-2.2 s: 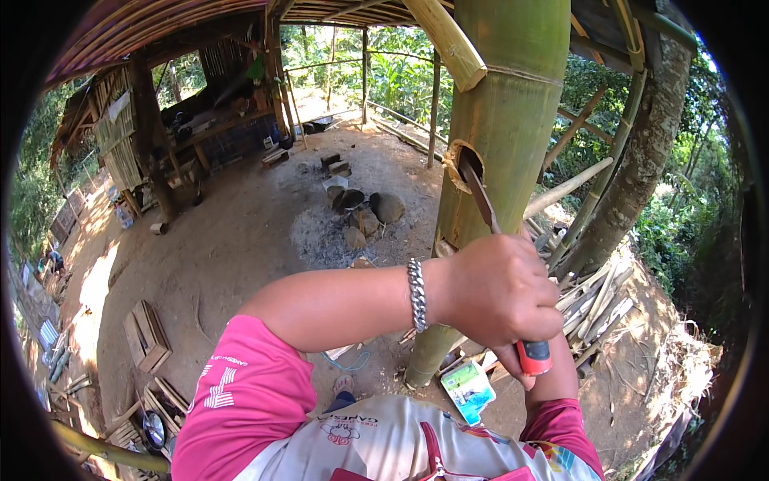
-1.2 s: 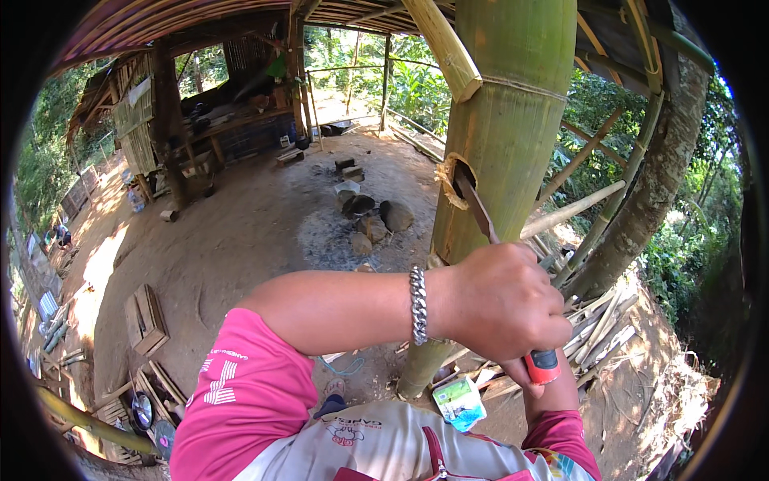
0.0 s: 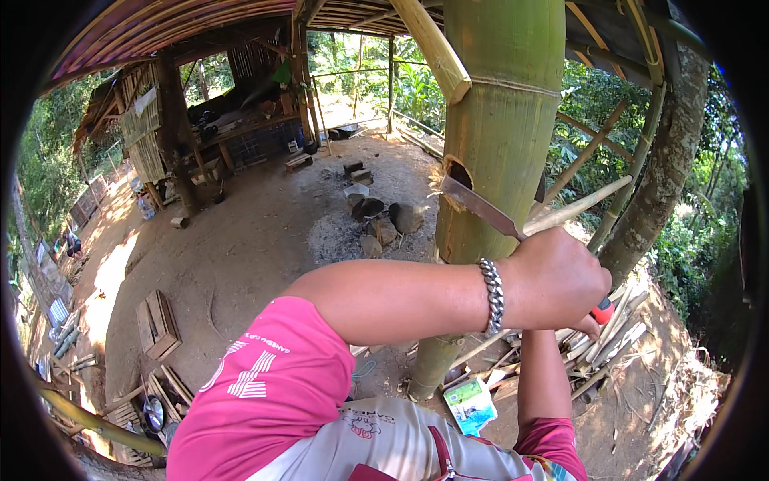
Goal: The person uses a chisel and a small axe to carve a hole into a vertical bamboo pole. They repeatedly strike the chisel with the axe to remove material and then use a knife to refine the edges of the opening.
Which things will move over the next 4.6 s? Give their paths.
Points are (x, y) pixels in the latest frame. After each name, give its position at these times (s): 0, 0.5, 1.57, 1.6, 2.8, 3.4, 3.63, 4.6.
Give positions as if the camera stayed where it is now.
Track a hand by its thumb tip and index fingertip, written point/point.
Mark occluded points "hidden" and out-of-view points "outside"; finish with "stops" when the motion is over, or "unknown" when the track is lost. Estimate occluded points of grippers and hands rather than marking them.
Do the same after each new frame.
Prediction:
red and black handled chisel: (529, 243) (420, 267) (408, 184) (404, 187) (353, 181) (494, 287) (514, 282) (524, 257)
small wooden-handled axe: hidden (521, 250) (532, 304) (533, 303) (522, 340) (478, 401) (480, 403) (502, 378)
left hand: (577, 333)/(566, 292) (458, 254)/(443, 243) (449, 182)/(435, 178) (448, 182)/(434, 178) (399, 213)/(395, 171) (518, 379)/(540, 364) (547, 382)/(569, 355) (581, 334)/(619, 280)
right hand: (514, 268)/(521, 234) (487, 281)/(502, 256) (484, 330)/(513, 305) (483, 330)/(513, 305) (469, 367)/(503, 344) (455, 399)/(482, 375) (456, 403)/(484, 382) (458, 403)/(489, 378)

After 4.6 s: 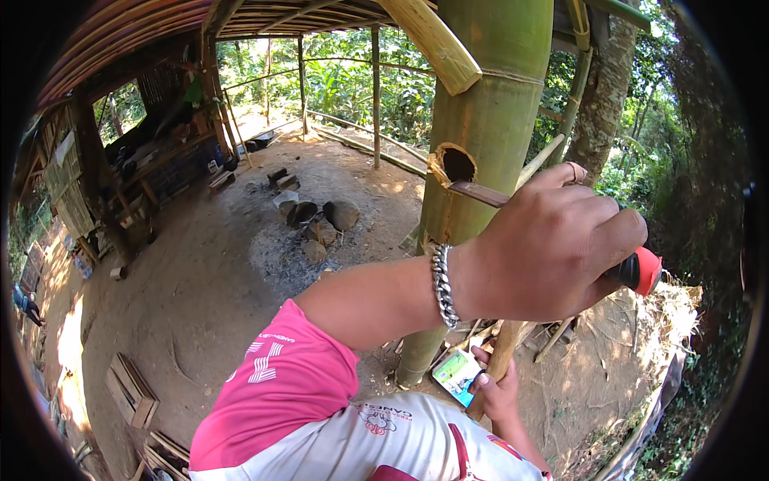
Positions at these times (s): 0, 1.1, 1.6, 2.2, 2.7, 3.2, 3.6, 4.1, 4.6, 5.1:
red and black handled chisel: (547, 228) (545, 226) (543, 220) (542, 219) (537, 217) (537, 216) (502, 293) (375, 161) (414, 138) (434, 122)
small wooden-handled axe: (508, 340) (653, 348) (685, 418) (672, 400) (666, 390) (606, 321) (596, 331) (543, 341) (544, 369) (525, 347)
left hand: (604, 279)/(633, 232) (590, 259)/(606, 232) (590, 254)/(604, 229) (584, 251)/(599, 227) (584, 253)/(594, 229) (583, 253)/(590, 233) (542, 359)/(528, 354) (408, 165)/(383, 148) (456, 164)/(409, 123) (453, 163)/(420, 126)
right hand: (479, 376)/(494, 344) (593, 393)/(633, 344) (671, 402)/(691, 378) (626, 391)/(652, 359) (617, 388)/(635, 370) (539, 361)/(543, 346) (549, 370)/(554, 356) (516, 366)/(521, 356) (521, 386)/(525, 379) (506, 364)/(509, 359)

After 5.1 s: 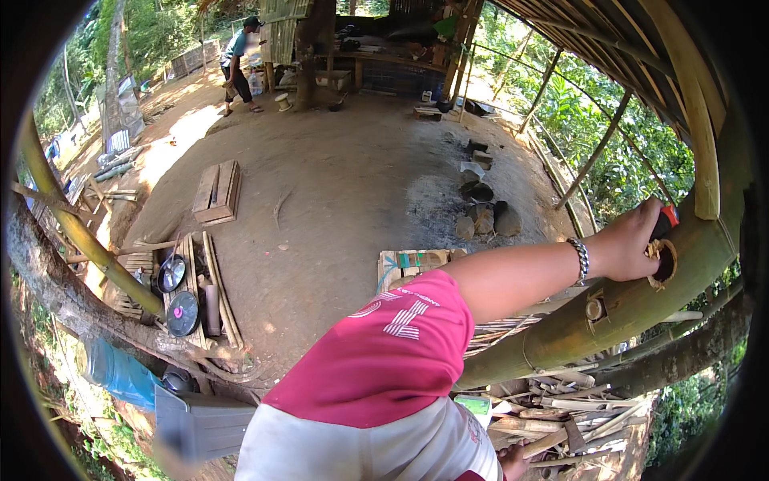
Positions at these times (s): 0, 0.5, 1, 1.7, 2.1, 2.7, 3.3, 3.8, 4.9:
red and black handled chisel: (663, 221) (647, 230) (655, 278) (662, 377) (688, 344) (683, 344) (684, 343) (683, 343) (632, 286)
small wooden-handled axe: (547, 443) (536, 432) (523, 445) (518, 439) (519, 433) hidden hidden (628, 457) (552, 460)
left hand: (652, 261)/(654, 215) (651, 266)/(657, 215) (654, 307)/(679, 261) (646, 440)/(674, 419) (683, 435)/(707, 381) (686, 401)/(704, 376) (686, 391)/(704, 373) (692, 390)/(711, 369) (645, 297)/(653, 266)
right hand: (524, 441)/(528, 440) (506, 435)/(510, 434) (493, 445)/(500, 445) (485, 443)/(493, 442) (484, 440)/(492, 439) unknown

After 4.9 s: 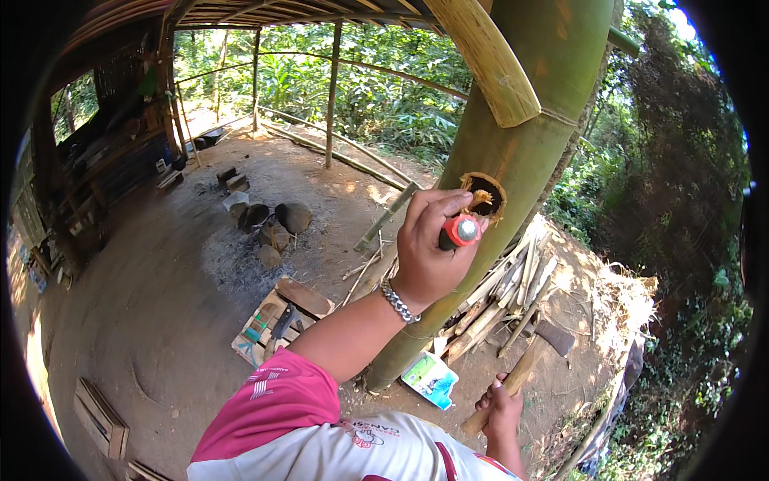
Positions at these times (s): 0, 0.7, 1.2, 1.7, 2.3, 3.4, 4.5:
red and black handled chisel: (459, 232) (334, 227) (302, 171) (309, 191) (385, 294) (398, 292) (390, 282)
small wooden-handled axe: (525, 367) (509, 372) (472, 393) (465, 403) (473, 406) hidden outside
left hand: (481, 224)/(469, 198) (377, 227)/(360, 205) (234, 198)/(264, 140) (253, 235)/(265, 173) (345, 413)/(346, 385) (385, 385)/(382, 373) (413, 349)/(386, 318)
right hand: (495, 382)/(500, 377) (473, 388)/(482, 382) (431, 402)/(444, 398) (423, 413)/(437, 408) (428, 419)/(442, 414) (415, 412)/(424, 411) (380, 437)/(396, 433)

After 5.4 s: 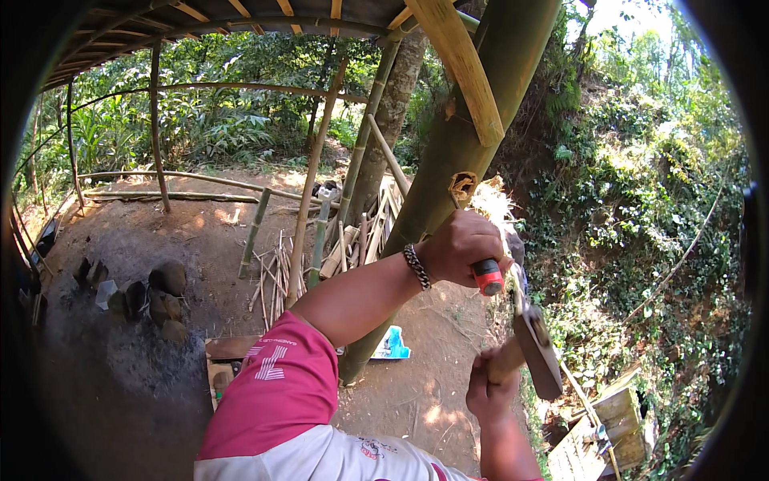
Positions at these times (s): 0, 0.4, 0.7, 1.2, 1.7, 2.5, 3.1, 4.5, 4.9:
small wooden-handled axe: (517, 354) (544, 432) (505, 330) (544, 431) (500, 413) (541, 397) (526, 335) (516, 403) (480, 386)
left hand: (503, 261)/(491, 257) (510, 265)/(493, 259) (508, 265)/(495, 260) (494, 261)/(478, 257) (511, 287)/(493, 276) (524, 258)/(510, 251) (522, 253)/(503, 248) (499, 260)/(480, 263) (514, 280)/(496, 275)
right hand: (482, 365)/(482, 357) (492, 365)/(494, 367) (482, 352)/(476, 351) (492, 384)/(497, 386) (462, 421)/(467, 417) (489, 400)/(498, 392) (481, 362)/(485, 356) (467, 359)/(461, 364) (449, 402)/(448, 401)

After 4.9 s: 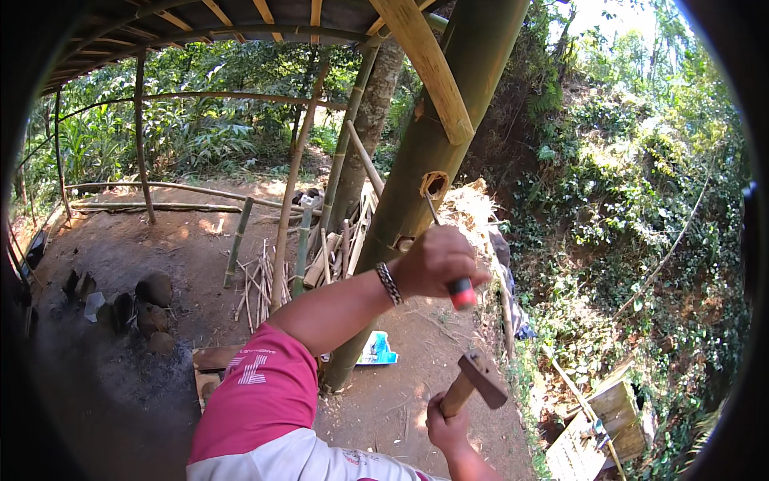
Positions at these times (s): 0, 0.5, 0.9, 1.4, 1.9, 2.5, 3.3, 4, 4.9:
red and black handled chisel: (451, 255) (401, 355) (366, 388) (265, 336) (284, 336) (326, 371) (306, 366) (307, 368) (293, 353)
small wooden-handled axe: (463, 387) (450, 430) (381, 367) (283, 336) (293, 332) (330, 357) (312, 356) (308, 354) (300, 342)
left hand: (486, 277)/(467, 273) (421, 362)/(410, 360) (392, 399)/(387, 370) (293, 335)/(281, 319) (308, 338)/(295, 320) (348, 364)/(332, 347) (328, 358)/(313, 345) (330, 362)/(317, 349) (318, 353)/(308, 340)
right hand: (432, 404)/(431, 403) (431, 448)/(434, 445) (382, 405)/(397, 389) (416, 232)/(425, 217) (406, 212)/(420, 195) (412, 217)/(412, 198) (423, 193)/(408, 214) (421, 188)/(410, 185) (410, 213)/(416, 204)

